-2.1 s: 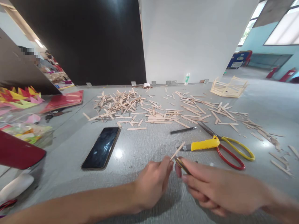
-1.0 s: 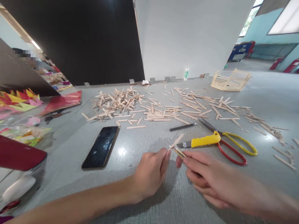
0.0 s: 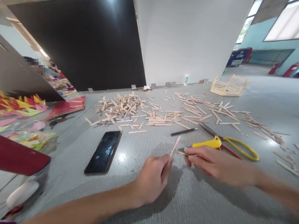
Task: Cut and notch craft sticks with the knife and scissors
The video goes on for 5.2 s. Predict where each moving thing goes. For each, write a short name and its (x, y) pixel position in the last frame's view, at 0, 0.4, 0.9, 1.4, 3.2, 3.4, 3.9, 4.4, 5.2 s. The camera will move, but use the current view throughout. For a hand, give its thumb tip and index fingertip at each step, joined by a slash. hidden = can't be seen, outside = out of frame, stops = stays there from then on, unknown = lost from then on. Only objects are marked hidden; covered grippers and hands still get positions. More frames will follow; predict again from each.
notched wooden craft stick: (173, 150) (173, 148) (170, 150) (168, 148) (176, 163) (176, 165) (176, 169) (179, 169) (175, 167)
thin metal carving blade: (185, 154) (182, 156) (179, 157) (177, 154) hidden (195, 167) (188, 173) (190, 174) (183, 169)
left hand: (172, 161)/(169, 175) (172, 161)/(168, 173) (171, 162)/(169, 174) (170, 160)/(166, 172) (175, 159)/(170, 163) (174, 163)/(174, 168) (176, 168)/(176, 175) (174, 169)/(169, 182) (173, 168)/(168, 183)
right hand: (187, 158)/(190, 171) (185, 162)/(182, 170) (182, 159)/(179, 165) (180, 156)/(180, 164) unknown

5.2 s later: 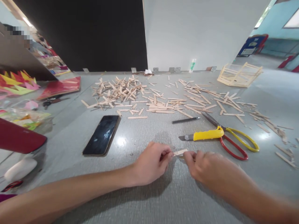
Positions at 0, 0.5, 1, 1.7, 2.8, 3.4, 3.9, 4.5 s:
notched wooden craft stick: (176, 154) (175, 152) (174, 151) (173, 143) (171, 147) (169, 144) (171, 145) (171, 135)
thin metal carving blade: (183, 156) (182, 155) (181, 154) (185, 145) (182, 149) (179, 146) (178, 149) (184, 138)
left hand: (173, 154)/(168, 168) (172, 153)/(167, 167) (171, 153)/(167, 166) (171, 146)/(170, 157) (170, 150)/(166, 165) (168, 146)/(166, 161) (167, 147)/(165, 163) (172, 144)/(170, 150)
right hand: (200, 155)/(195, 160) (195, 153)/(195, 160) (196, 151)/(192, 157) (210, 151)/(191, 140) (200, 149)/(196, 155) (197, 147)/(193, 151) (194, 151)/(191, 156) (200, 145)/(194, 150)

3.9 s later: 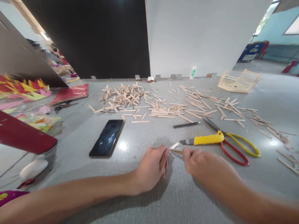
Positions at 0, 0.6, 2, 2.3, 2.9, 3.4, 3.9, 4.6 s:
notched wooden craft stick: (171, 148) (172, 139) (171, 142) (177, 148) (175, 147) (173, 144) (181, 148) hidden
thin metal carving blade: (179, 152) (185, 142) hidden hidden (181, 155) (179, 151) (182, 157) (182, 169)
left hand: (168, 151)/(166, 166) (172, 147)/(171, 154) (168, 155)/(167, 164) (169, 157)/(169, 167) (169, 157)/(169, 166) (170, 155)/(170, 164) (172, 154)/(169, 164) (178, 174)/(177, 170)
right hand: (194, 155)/(191, 160) (200, 149)/(194, 154) unknown

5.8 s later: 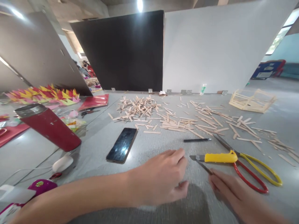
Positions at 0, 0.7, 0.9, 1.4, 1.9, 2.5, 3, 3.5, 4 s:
notched wooden craft stick: hidden (179, 125) (184, 132) (186, 136) (186, 149) (194, 159) (190, 158) (189, 153) (189, 154)
thin metal carving blade: (206, 168) (207, 171) (207, 171) (206, 172) (206, 172) (209, 170) (211, 164) (219, 163) (213, 168)
left hand: (186, 185)/(181, 177) (181, 138)/(185, 146) (190, 142)/(189, 154) (193, 146)/(192, 159) (183, 149)/(170, 171) (173, 151)/(178, 176) (184, 156)/(179, 175) (189, 159)/(187, 168) (187, 159)/(193, 158)
right hand: (211, 177)/(213, 189) (211, 180)/(206, 176) (212, 180)/(206, 177) (213, 181)/(207, 182) (213, 182)/(208, 183) (214, 180)/(208, 178) (217, 172)/(208, 163) (224, 174)/(216, 161) (219, 178)/(208, 167)

